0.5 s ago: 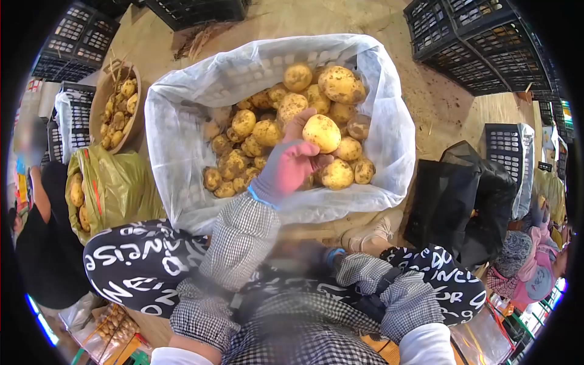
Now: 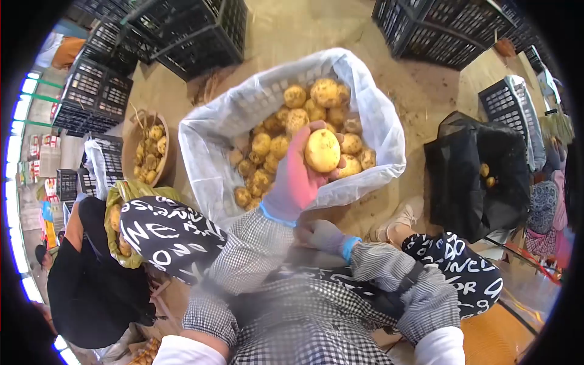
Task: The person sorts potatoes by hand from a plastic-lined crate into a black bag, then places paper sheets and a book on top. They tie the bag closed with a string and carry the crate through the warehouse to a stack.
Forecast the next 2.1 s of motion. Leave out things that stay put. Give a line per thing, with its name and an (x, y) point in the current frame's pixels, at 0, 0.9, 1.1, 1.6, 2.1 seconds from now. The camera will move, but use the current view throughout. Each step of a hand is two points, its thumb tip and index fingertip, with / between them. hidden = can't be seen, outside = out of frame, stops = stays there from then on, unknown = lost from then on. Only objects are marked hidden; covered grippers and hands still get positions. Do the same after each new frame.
smooth yellow potato: (322, 151) (492, 182) hidden hidden hidden
yellow potato with dirt patches: (348, 166) (348, 166) (345, 161) (338, 147) (335, 167)
left hand: (307, 127)/(323, 125) (336, 170)/(336, 162) (357, 155)/(358, 140) (340, 143)/(336, 138) (342, 193)/(332, 144)
right hand: (299, 230)/(305, 233) (477, 164)/(492, 163) (486, 167)/(491, 168) (385, 171)/(390, 149) (353, 185)/(353, 154)

